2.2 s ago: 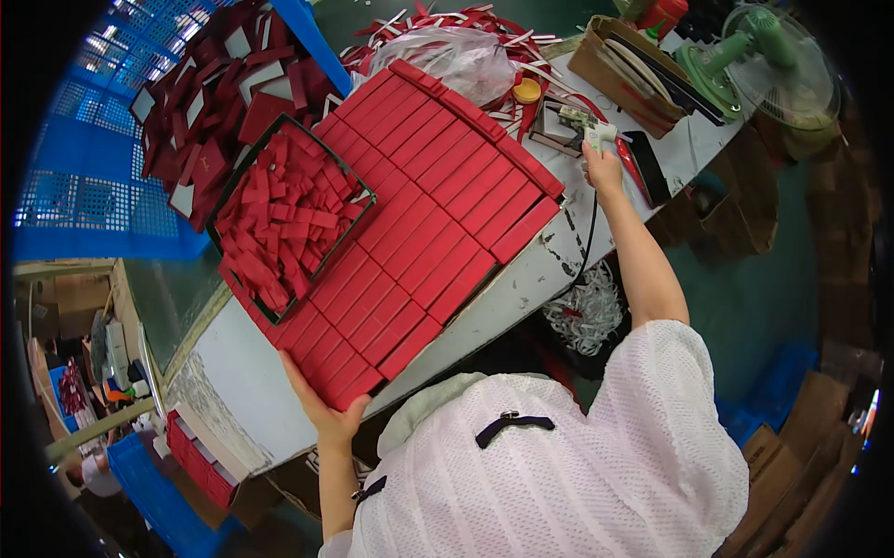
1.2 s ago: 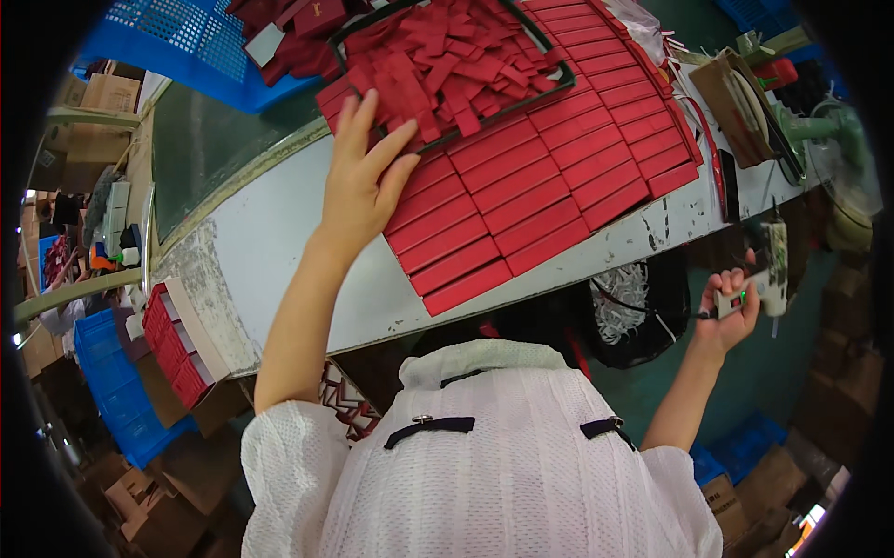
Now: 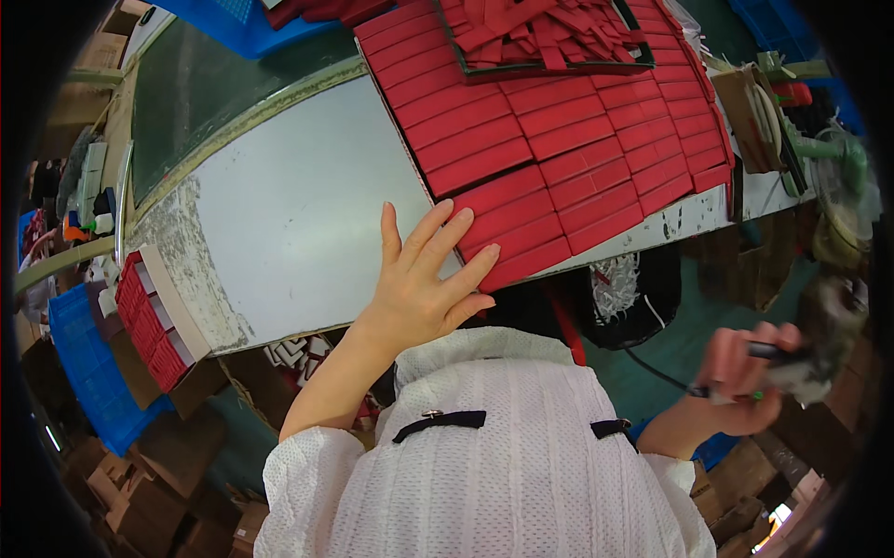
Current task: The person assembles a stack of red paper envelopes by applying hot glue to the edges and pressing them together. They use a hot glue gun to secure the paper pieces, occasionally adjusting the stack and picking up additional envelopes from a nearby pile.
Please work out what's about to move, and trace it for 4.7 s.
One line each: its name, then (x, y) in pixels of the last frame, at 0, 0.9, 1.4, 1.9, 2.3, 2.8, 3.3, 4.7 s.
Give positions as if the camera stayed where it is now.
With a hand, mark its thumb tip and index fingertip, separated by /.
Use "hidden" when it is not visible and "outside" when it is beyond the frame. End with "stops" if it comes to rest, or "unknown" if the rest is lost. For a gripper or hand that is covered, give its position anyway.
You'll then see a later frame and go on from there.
white hot glue gun: (810, 352) (596, 236) (551, 253) (582, 240) (570, 246) (585, 252) (561, 288) (598, 310)
left hand: (491, 299)/(495, 251) (451, 235)/(446, 192) (451, 235)/(447, 199) (451, 235)/(447, 199) (434, 231)/(444, 199) (443, 234)/(441, 199) (433, 232)/(438, 197) (470, 267)/(445, 224)
right hand: (778, 393)/(783, 330) (557, 295)/(555, 241) (515, 298)/(528, 270) (541, 285)/(558, 267) (533, 294)/(544, 267) (550, 300)/(546, 266) (544, 316)/(551, 290) (565, 357)/(563, 316)

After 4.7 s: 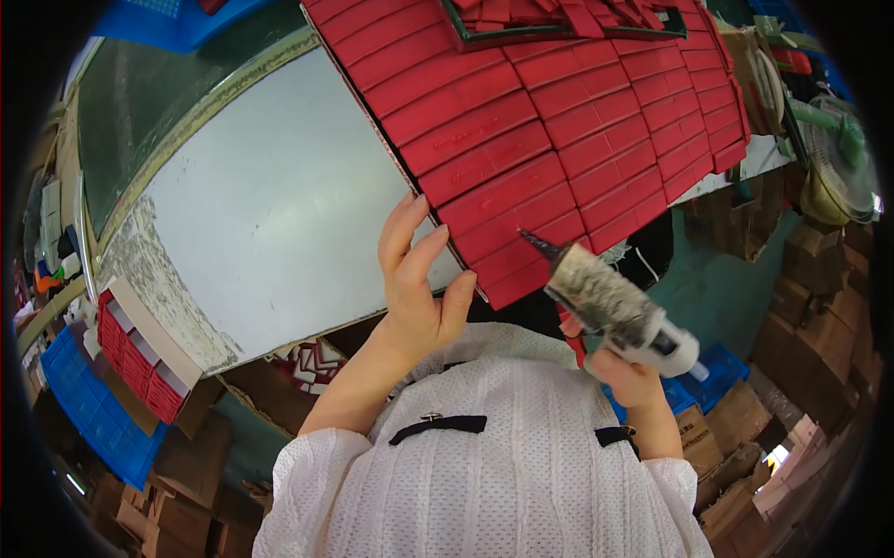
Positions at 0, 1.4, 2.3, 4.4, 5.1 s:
white hot glue gun: (619, 310) (580, 347) (578, 355) hidden hidden
board of red paper envelopes in rows: (538, 112) (531, 113) (535, 112) (550, 91) (550, 91)
left hand: (473, 270)/(440, 226) (470, 274)/(432, 225) (466, 285)/(434, 232) (409, 153)/(420, 178) (422, 148)/(418, 173)
right hand: (585, 362)/(581, 316) (570, 361)/(583, 342) (576, 369)/(584, 353) (591, 96)/(597, 80) (561, 155)/(553, 137)

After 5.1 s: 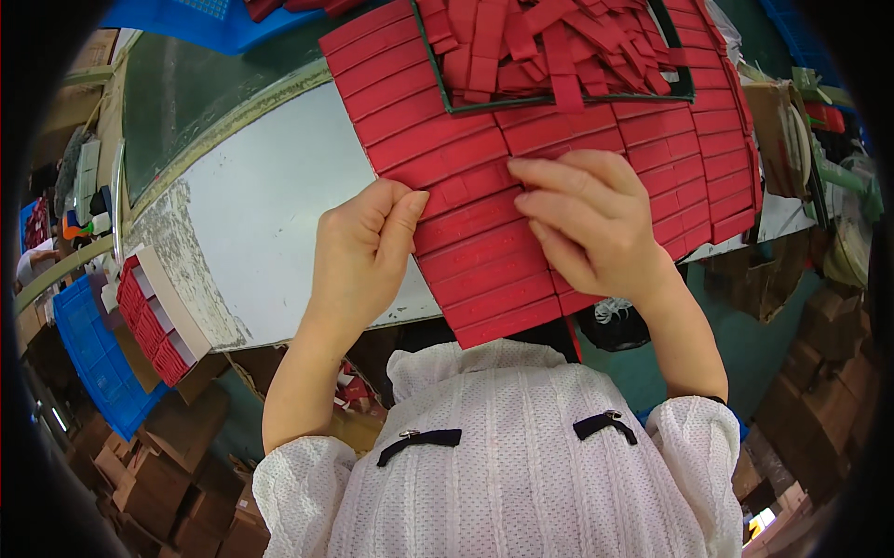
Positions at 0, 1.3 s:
left hand: (418, 196)/(414, 216) (423, 220)/(480, 177)
right hand: (545, 214)/(535, 199) (570, 123)/(574, 90)

